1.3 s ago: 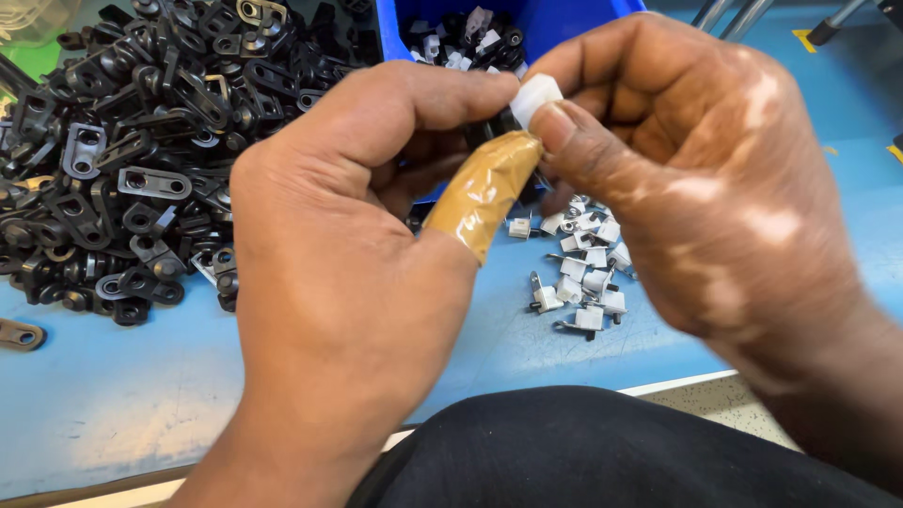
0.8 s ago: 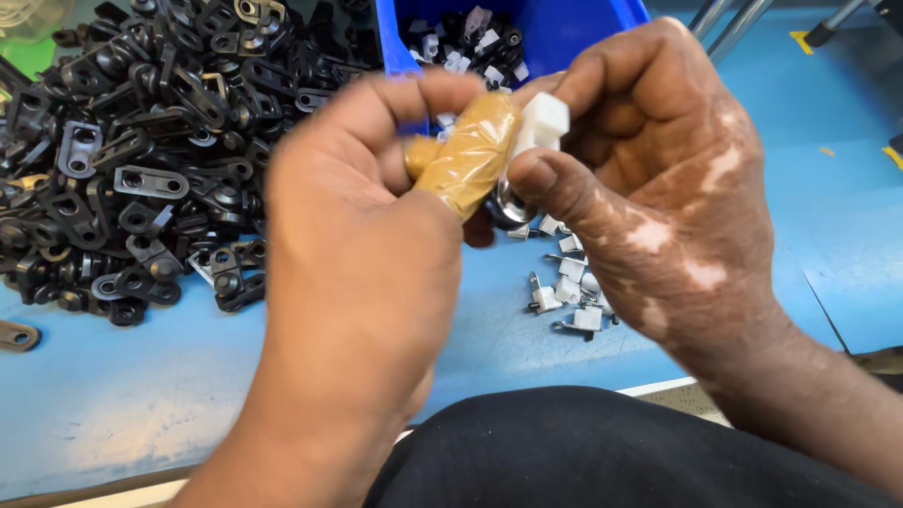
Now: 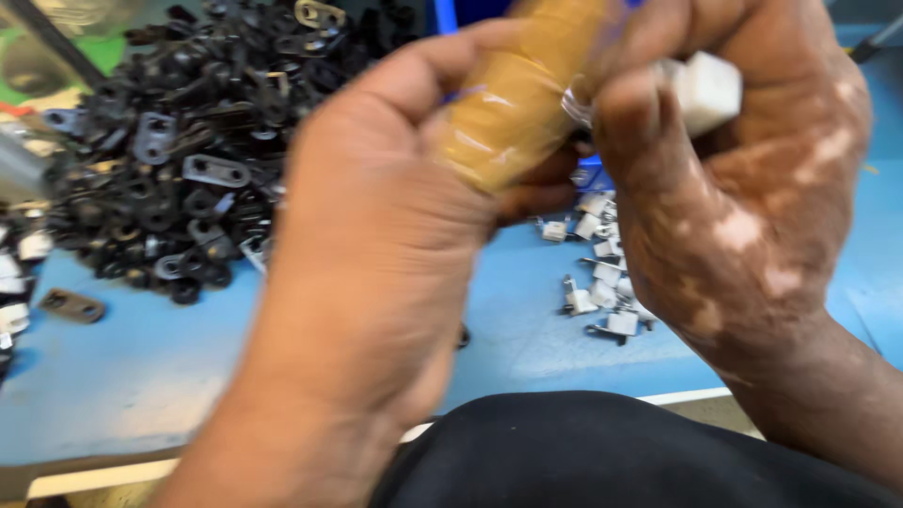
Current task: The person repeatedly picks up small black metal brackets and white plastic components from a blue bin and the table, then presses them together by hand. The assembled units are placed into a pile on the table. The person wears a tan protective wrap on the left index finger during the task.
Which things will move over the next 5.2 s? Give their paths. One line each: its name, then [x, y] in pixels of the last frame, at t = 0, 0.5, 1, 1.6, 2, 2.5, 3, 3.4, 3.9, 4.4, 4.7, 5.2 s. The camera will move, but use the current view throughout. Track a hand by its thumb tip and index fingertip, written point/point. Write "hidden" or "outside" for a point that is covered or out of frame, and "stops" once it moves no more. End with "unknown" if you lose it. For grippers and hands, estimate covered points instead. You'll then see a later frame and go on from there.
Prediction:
white plastic component: [701, 93] [609, 110] [747, 121] hidden hidden hidden hidden hidden hidden hidden hidden hidden
black metal bracket: [581, 107] [556, 65] [776, 42] hidden hidden hidden hidden hidden hidden hidden hidden hidden
white plastic component: [580, 301] [580, 301] [580, 301] [580, 301] [587, 284] [596, 262] [649, 215] [619, 210] [606, 222] [622, 139] [618, 137] [628, 120]
black metal bracket: hidden hidden hidden hidden hidden hidden hidden [564, 194] [582, 184] [582, 170] [609, 163] [605, 163]
left hand: [523, 95]/[536, 59] [529, 78]/[511, 22] [676, 122]/[666, 49] [514, 273]/[495, 230] [492, 324]/[492, 283] [489, 297]/[492, 276] [523, 237]/[536, 212] [567, 222]/[556, 167] [531, 185]/[535, 172] [531, 169]/[562, 178] [558, 164]/[579, 158] [576, 140]/[576, 104]
right hand: [629, 91]/[632, 85] [552, 113]/[582, 69] [692, 182]/[789, 90] [654, 204]/[672, 90] [582, 328]/[561, 289] [598, 241]/[579, 246] [666, 214]/[648, 193] [639, 196]/[605, 187] [613, 246]/[624, 203] [635, 159]/[640, 114] [630, 155]/[626, 114] [641, 153]/[670, 96]

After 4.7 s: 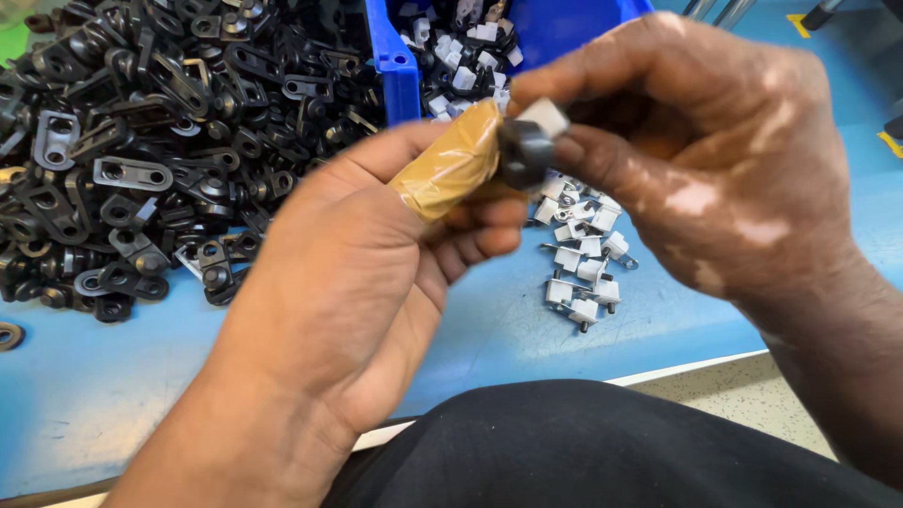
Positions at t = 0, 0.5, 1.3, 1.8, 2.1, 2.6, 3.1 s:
white plastic component: [543, 120] [543, 105] hidden [535, 94] [698, 89] [728, 171] [548, 30]
black metal bracket: [523, 152] [510, 154] [525, 147] [469, 50] [611, 72] [700, 108] hidden
left hand: [468, 156]/[495, 148] [477, 129]/[480, 88] [526, 34]/[511, 1] [470, 124]/[457, 63] [577, 82]/[567, 20] [645, 129]/[633, 50] [444, 234]/[439, 195]
right hand: [541, 143]/[535, 96] [540, 143]/[572, 75] [569, 112]/[589, 81] [532, 119]/[547, 76] [625, 171]/[680, 85] [633, 249]/[726, 122] [602, 168]/[637, 11]

